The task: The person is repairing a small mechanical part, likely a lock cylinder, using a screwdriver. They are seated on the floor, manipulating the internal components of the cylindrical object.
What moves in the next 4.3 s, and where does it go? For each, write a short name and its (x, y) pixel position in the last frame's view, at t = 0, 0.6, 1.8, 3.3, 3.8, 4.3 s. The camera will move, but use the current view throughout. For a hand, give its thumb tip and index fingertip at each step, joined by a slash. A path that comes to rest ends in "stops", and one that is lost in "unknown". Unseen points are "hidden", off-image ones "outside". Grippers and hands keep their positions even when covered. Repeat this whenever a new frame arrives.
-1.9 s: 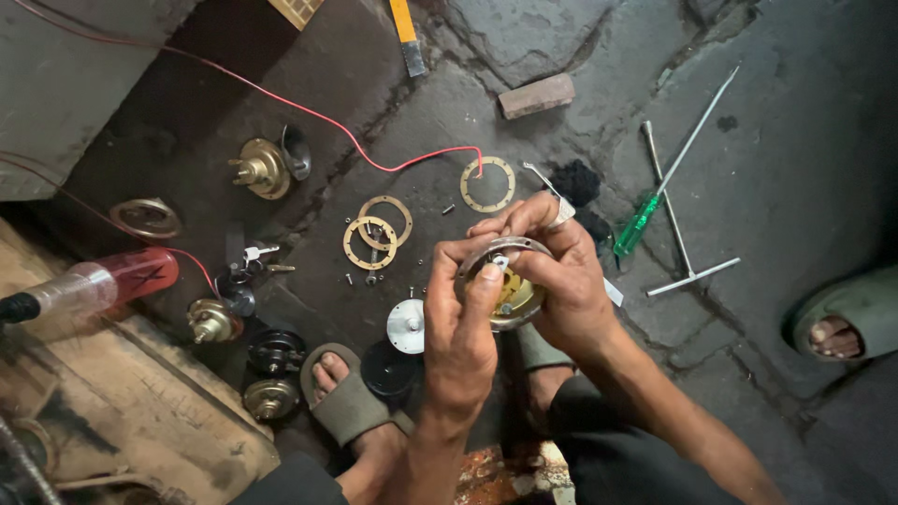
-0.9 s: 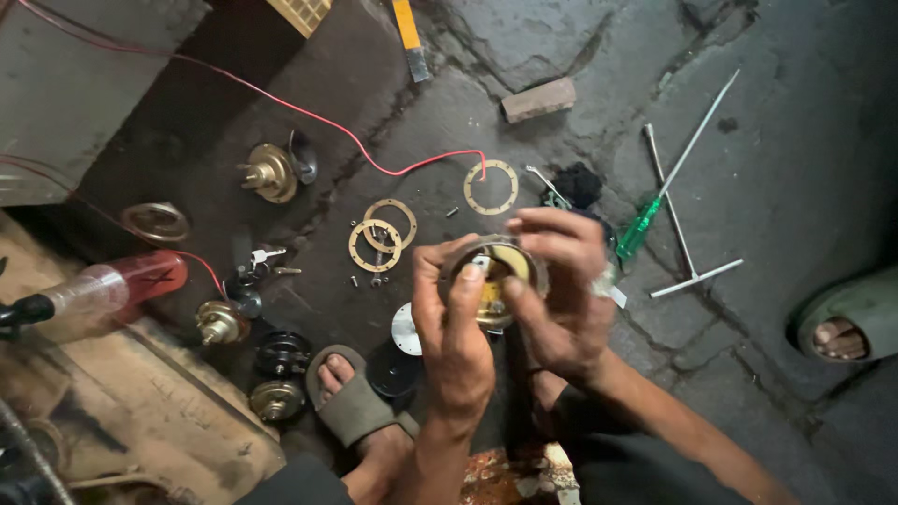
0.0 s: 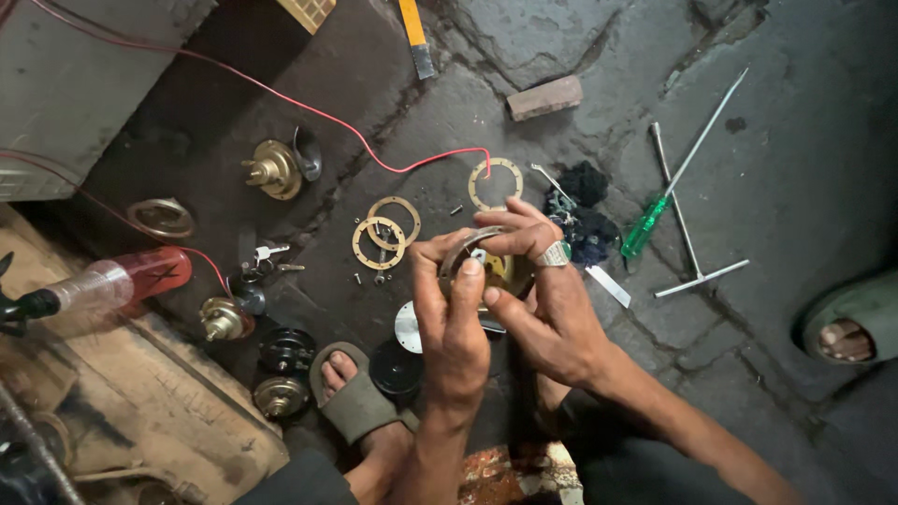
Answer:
round metal housing with yellow internal mechanism: (488, 272) (490, 277) (484, 264) (500, 289) (507, 289) (517, 283)
left hand: (468, 264)/(470, 243) (467, 270)/(475, 244) (472, 274)/(466, 229) (471, 286)/(484, 248) (471, 280)/(480, 247) (479, 277)/(494, 243)
right hand: (490, 290)/(492, 246) (495, 276)/(496, 248) (522, 273)/(521, 245) (505, 289)/(517, 243) (513, 279)/(514, 242) (541, 259)/(528, 234)

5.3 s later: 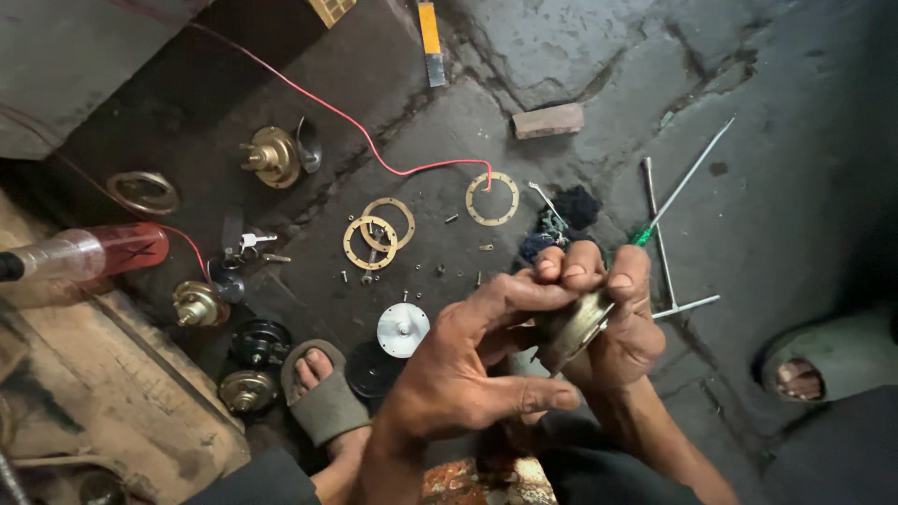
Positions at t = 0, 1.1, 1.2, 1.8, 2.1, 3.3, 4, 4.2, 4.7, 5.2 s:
round metal housing with yellow internal mechanism: (575, 331) (514, 298) (514, 296) (515, 293) (509, 299) (503, 291) (497, 290) (495, 288) (495, 298) (510, 306)
left hand: (566, 407)/(565, 304) (486, 275)/(513, 254) (493, 274)/(516, 255) (517, 287)/(520, 258) (514, 290)/(515, 262) (472, 280)/(498, 250) (470, 282)/(485, 248) (468, 282)/(478, 248) (463, 289)/(486, 256) (484, 295)/(498, 266)
right hand: (625, 312)/(619, 301) (550, 279)/(539, 229) (548, 275)/(529, 232) (554, 269)/(529, 234) (547, 278)/(521, 256) (526, 293)/(522, 265) (514, 310)/(510, 262) (515, 326)/(508, 264) (503, 306)/(516, 274) (520, 298)/(539, 283)

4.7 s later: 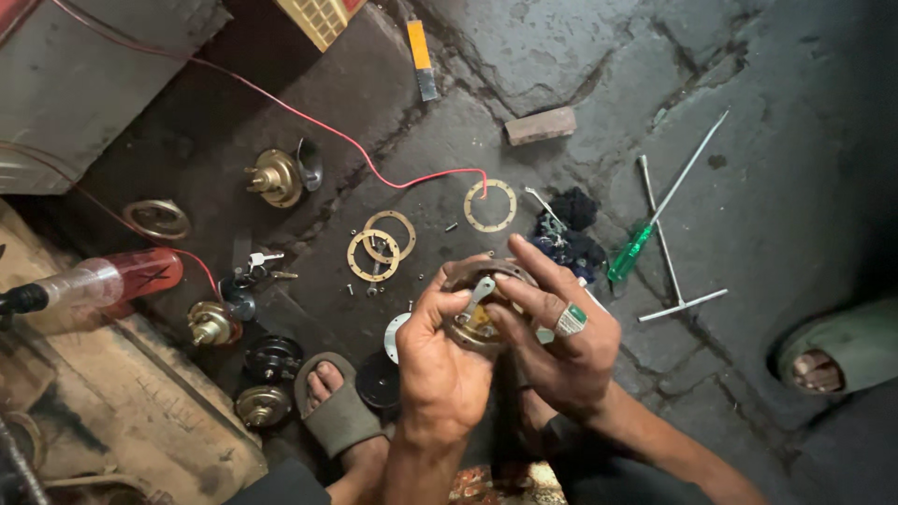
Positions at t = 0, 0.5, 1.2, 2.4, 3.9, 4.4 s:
round metal housing with yellow internal mechanism: (488, 304) (503, 312) (513, 321) (457, 294) (475, 284) (468, 292)
left hand: (457, 297)/(478, 262) (478, 302)/(491, 273) (483, 314)/(493, 285) (449, 266)/(424, 244) (494, 288)/(488, 262) (499, 313)/(478, 280)
right hand: (496, 311)/(506, 280) (513, 303)/(529, 287) (515, 308)/(535, 278) (506, 325)/(470, 245) (504, 287)/(503, 264) (491, 294)/(489, 284)

